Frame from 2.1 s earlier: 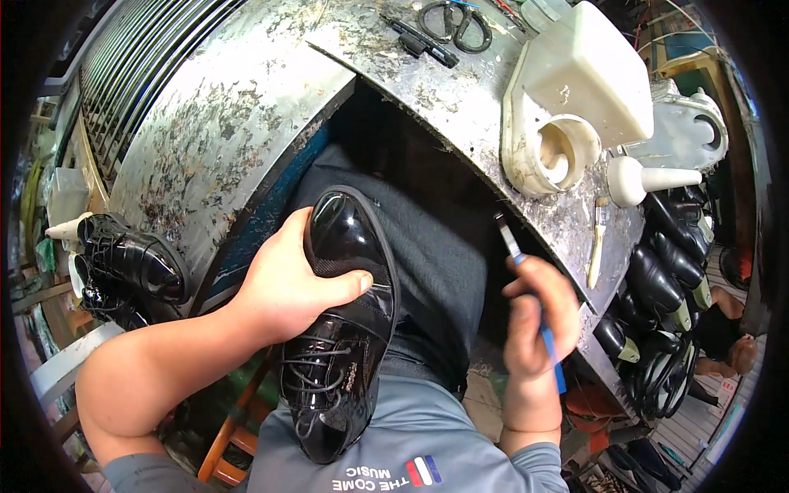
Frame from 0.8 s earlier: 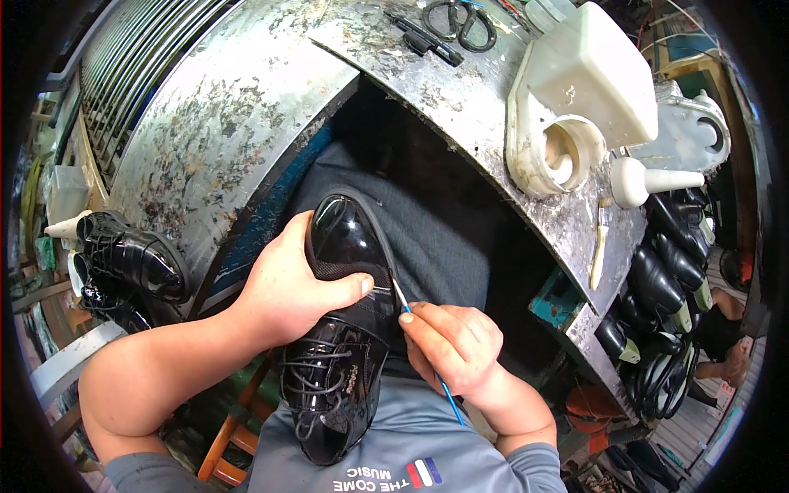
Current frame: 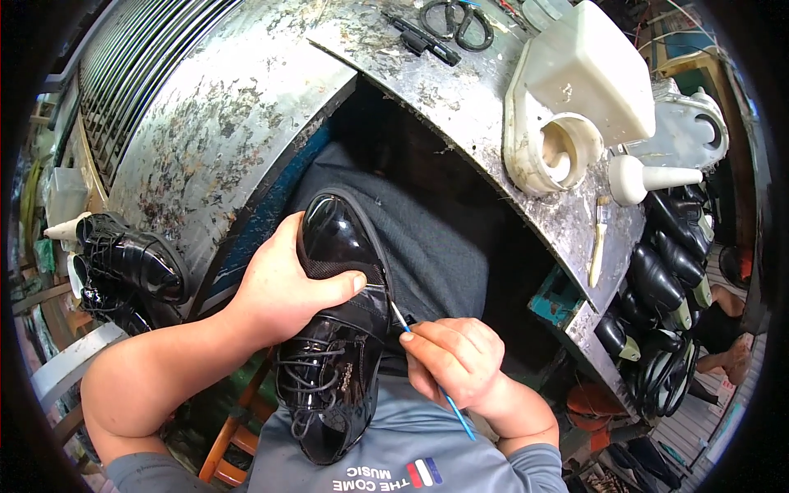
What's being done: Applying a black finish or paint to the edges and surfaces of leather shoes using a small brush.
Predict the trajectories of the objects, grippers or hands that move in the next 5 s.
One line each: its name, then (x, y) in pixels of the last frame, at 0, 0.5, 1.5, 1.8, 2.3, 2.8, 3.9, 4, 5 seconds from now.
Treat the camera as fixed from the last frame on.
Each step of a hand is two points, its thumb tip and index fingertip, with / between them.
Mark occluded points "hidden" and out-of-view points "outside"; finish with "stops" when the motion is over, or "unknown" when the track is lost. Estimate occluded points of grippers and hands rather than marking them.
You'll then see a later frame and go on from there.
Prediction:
small blue-handled brush: (432, 367) (602, 242) (435, 372) (431, 364) (427, 376) (442, 313) (486, 289) (487, 292) (436, 300)
right hand: (412, 356)/(408, 335) (588, 217)/(589, 207) (416, 354)/(415, 342) (410, 348)/(408, 334) (408, 362)/(406, 346) (403, 315)/(412, 279) (464, 281)/(481, 262) (462, 292)/(484, 270) (408, 310)/(404, 286)

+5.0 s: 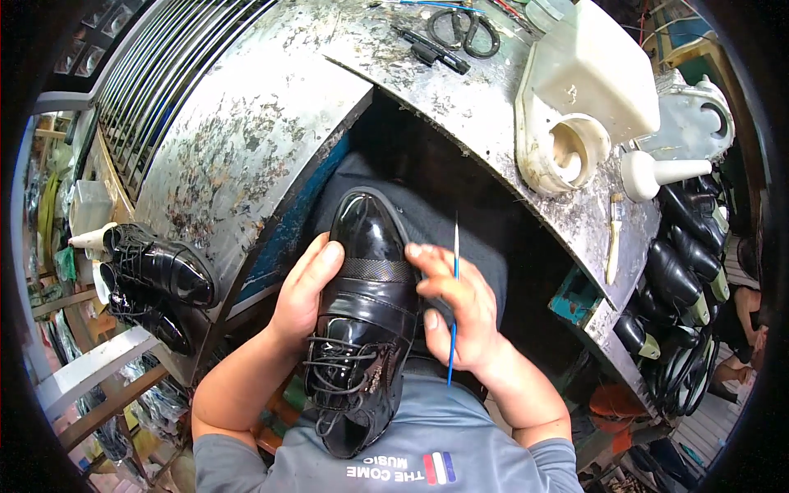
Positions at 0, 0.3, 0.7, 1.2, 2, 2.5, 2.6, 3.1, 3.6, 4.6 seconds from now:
black patent lace-up shoe: (362, 320) (400, 324) (411, 334) (409, 328) (270, 220) outside outside outside outside hidden
black patent lace-up shoe: (160, 264) (160, 264) (160, 264) (160, 264) (160, 264) (160, 264) (160, 264) (160, 264) (160, 264) (382, 303)
small blue-handled brush: (455, 298) (472, 206) (476, 206) (474, 201) (454, 268) (485, 314) (485, 316) (498, 310) (510, 327) (580, 269)
left hand: (335, 241)/(369, 234) (345, 237)/(390, 238) (362, 254)/(403, 259) (373, 310)/(386, 251) (259, 313)/(260, 250) outside outside outside (153, 238)/(120, 218) (296, 256)/(297, 257)
right hand: (429, 309)/(425, 285) (450, 194)/(432, 174) (480, 182)/(435, 172) (480, 181)/(436, 170) (450, 259)/(439, 242) (468, 312)/(483, 293) (471, 315)/(489, 295) (484, 302)/(508, 283) (495, 324)/(511, 297) (545, 322)/(580, 274)

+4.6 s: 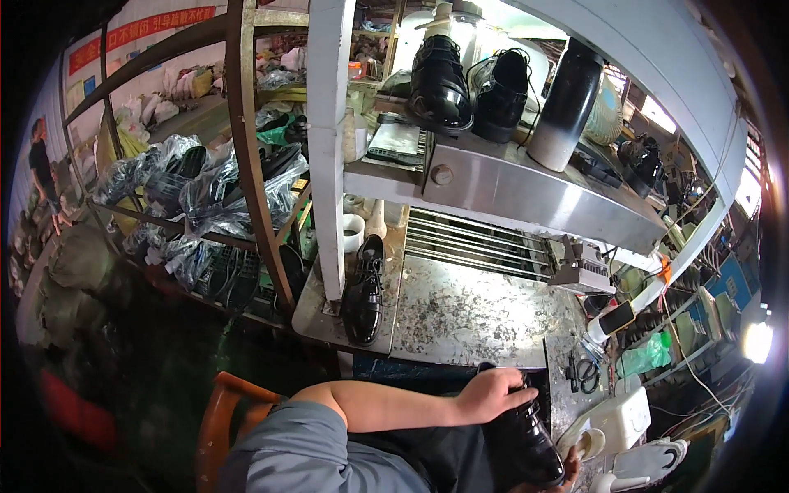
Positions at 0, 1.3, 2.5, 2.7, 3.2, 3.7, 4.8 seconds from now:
black patent lace-up shoe: (523, 429) (441, 483) (413, 483) (411, 482) (406, 489) (401, 487) (399, 489)
small blue-handled brush: (572, 468) (527, 484) (578, 492) (594, 488) (598, 483) (514, 491) (498, 490)
left hand: (534, 393)/(511, 394) (477, 476)/(454, 492) (454, 475)/(441, 487) (452, 478)/(435, 485) (450, 483)/outside stops
right hand: (544, 485)/(568, 474) outside/(519, 478) (574, 488)/(580, 481) (594, 480)/(595, 476) (596, 478)/(599, 473) (503, 488)/(502, 485) (485, 486)/(485, 483)

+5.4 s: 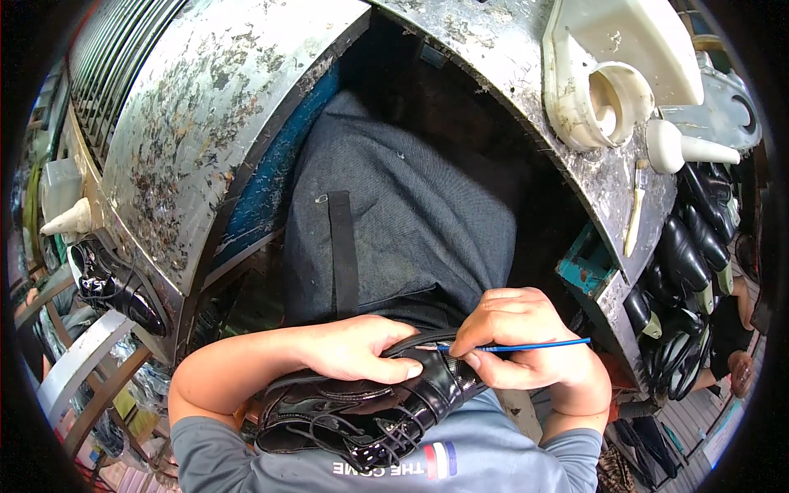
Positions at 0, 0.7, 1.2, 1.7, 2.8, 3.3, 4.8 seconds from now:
black patent lace-up shoe: (380, 399) (381, 398) (390, 383) (391, 387) (383, 389) stops
small blue-handled brush: (499, 349) (510, 344) (672, 209) (671, 230) (511, 338) (521, 341) (545, 284)
left hand: (416, 376)/(418, 369) (413, 378)/(434, 348) (430, 345)/(429, 349) (428, 355)/(436, 342) (427, 358)/(433, 343) (429, 356)/(435, 343) (446, 361)/(446, 358)
right hand: (469, 358)/(461, 352) (481, 353)/(474, 348) (657, 190)/(656, 176) (651, 206)/(649, 193) (482, 344)/(476, 338) (493, 345)/(487, 339) (544, 292)/(534, 271)

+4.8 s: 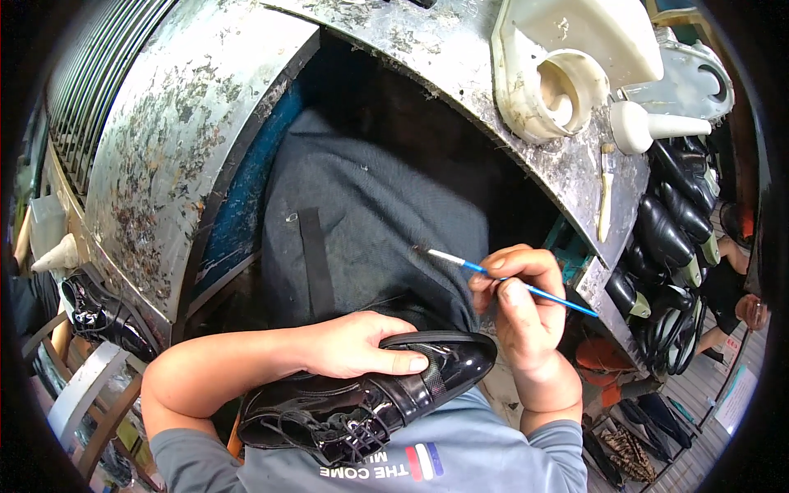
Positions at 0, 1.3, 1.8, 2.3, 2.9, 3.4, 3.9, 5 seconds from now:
black patent lace-up shoe: (367, 397) (364, 388) (363, 392) (362, 393) (362, 395) (363, 395) (358, 369) (319, 311)
small blue-handled brush: (508, 280) (632, 233) (491, 342) (483, 344) (487, 353) (488, 352) (541, 272) (398, 259)
left hand: (424, 364)/(427, 361) (415, 352)/(419, 353) (415, 354)/(421, 353) (417, 358)/(420, 354) (418, 359)/(420, 356) (418, 359)/(420, 353) (388, 308)/(401, 321) (327, 263)/(272, 159)
right hand: (508, 288)/(496, 268) (607, 214)/(598, 203) (463, 349)/(458, 339) (453, 349)/(449, 343) (458, 353)/(455, 348) (456, 353)/(452, 348) (531, 275)/(506, 248) (348, 282)/(354, 250)

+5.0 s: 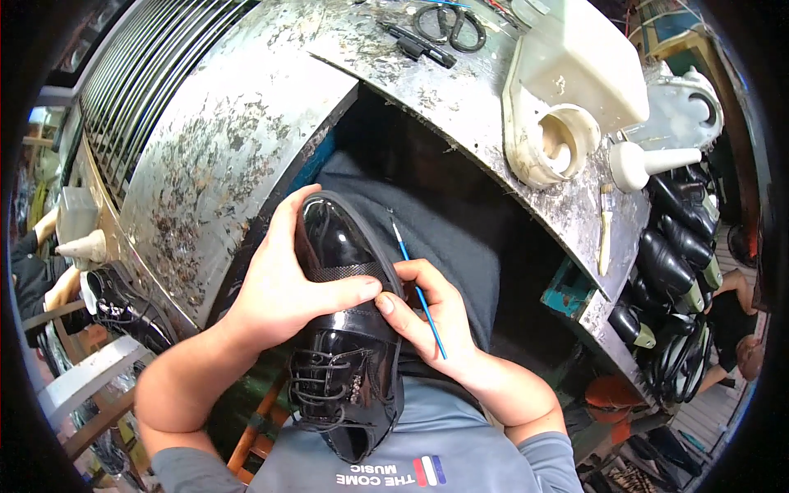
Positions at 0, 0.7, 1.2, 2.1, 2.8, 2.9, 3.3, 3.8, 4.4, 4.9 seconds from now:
small blue-handled brush: (418, 286) (633, 234) (616, 235) (441, 336) (430, 335) (431, 338) (437, 342) (472, 329) (434, 301) (435, 301)
left hand: (361, 282)/(315, 193) (353, 274)/(315, 188) (358, 268)/(313, 189) (359, 272)/(315, 194) (359, 272)/(315, 196) (358, 272)/(313, 195) (357, 273)/(313, 197) (348, 272)/(303, 198) (354, 296)/(291, 191) (353, 294)/(300, 195)
right hand: (374, 302)/(380, 277) (614, 207)/(604, 193) (608, 214)/(598, 191) (423, 318)/(417, 307) (410, 323)/(406, 304) (409, 326)/(405, 307) (413, 327)/(409, 309) (440, 319)/(433, 293) (392, 310)/(389, 272) (399, 309)/(394, 276)

